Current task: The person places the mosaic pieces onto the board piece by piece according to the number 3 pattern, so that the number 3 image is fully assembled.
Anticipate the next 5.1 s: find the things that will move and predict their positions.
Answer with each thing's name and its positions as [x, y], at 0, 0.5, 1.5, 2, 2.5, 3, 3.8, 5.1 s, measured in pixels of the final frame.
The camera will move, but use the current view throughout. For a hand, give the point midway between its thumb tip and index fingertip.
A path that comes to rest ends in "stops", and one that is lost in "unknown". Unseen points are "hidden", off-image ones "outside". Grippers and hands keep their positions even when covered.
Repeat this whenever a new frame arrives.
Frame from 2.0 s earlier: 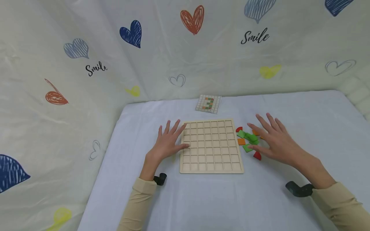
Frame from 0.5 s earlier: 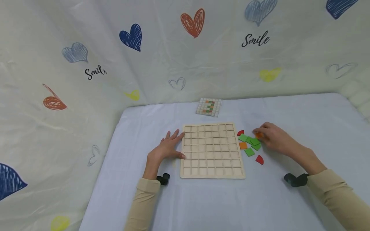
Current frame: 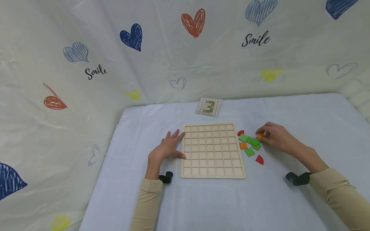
orange square tile: [260, 136] [260, 135] [245, 130] [236, 130] [224, 131] [214, 133] [203, 134] [202, 135]
right hand: [263, 138] [264, 136] [252, 131] [242, 132] [231, 132] [219, 133] [208, 135] [214, 134]

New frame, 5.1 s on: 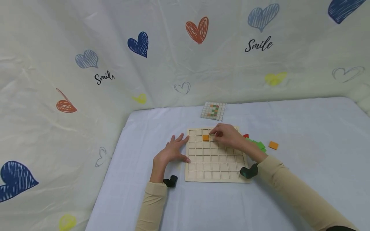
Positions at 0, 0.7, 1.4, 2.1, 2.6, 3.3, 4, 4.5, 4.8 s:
green square tile: hidden hidden hidden [248, 141] [247, 139] [234, 137] [223, 135] [215, 136] [213, 137]
right hand: [218, 137] [231, 139] [248, 140] [252, 142] [251, 139] [241, 137] [228, 136] [221, 137] [219, 138]

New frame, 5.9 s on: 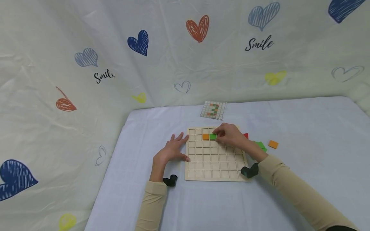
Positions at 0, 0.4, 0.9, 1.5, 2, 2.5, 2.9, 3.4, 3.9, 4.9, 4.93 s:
red quarter-circle tile: [246, 135] [246, 136] [245, 136] [245, 136] [246, 135] [245, 135] [244, 135] [238, 133] [228, 135] [220, 136] [220, 136]
right hand: [220, 138] [224, 137] [236, 135] [248, 136] [251, 137] [250, 134] [249, 135] [244, 134] [233, 135] [225, 135] [225, 135]

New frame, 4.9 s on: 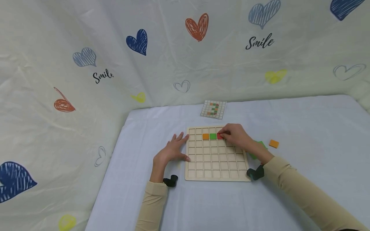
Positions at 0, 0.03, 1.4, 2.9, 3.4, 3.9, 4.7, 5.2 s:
green square tile: hidden hidden hidden [258, 143] [258, 142] [256, 142] [248, 142] [237, 141]
right hand: [225, 135] [225, 135] [246, 140] [260, 146] [262, 144] [261, 144] [255, 142] [244, 141]

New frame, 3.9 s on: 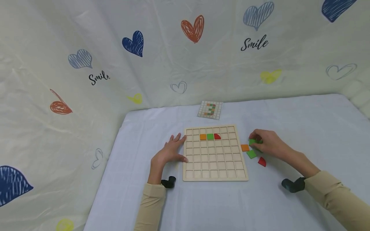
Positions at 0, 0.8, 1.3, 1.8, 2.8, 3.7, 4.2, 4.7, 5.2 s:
green square tile: [253, 142] [244, 142] [234, 141] [227, 141] [218, 142] stops
right hand: [257, 143] [251, 142] [241, 141] [233, 142] [224, 143] [236, 142] [247, 146] [248, 148] [249, 149]

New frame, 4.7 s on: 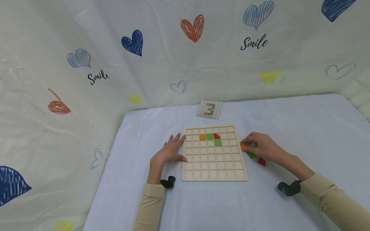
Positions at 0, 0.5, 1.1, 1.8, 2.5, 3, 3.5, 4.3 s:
orange square tile: [244, 147] [245, 147] [244, 146] [240, 144] [231, 143] [224, 147] [219, 149] [219, 149]
right hand: [248, 148] [249, 148] [249, 144] [247, 144] [237, 145] [230, 148] [226, 150] [226, 150]

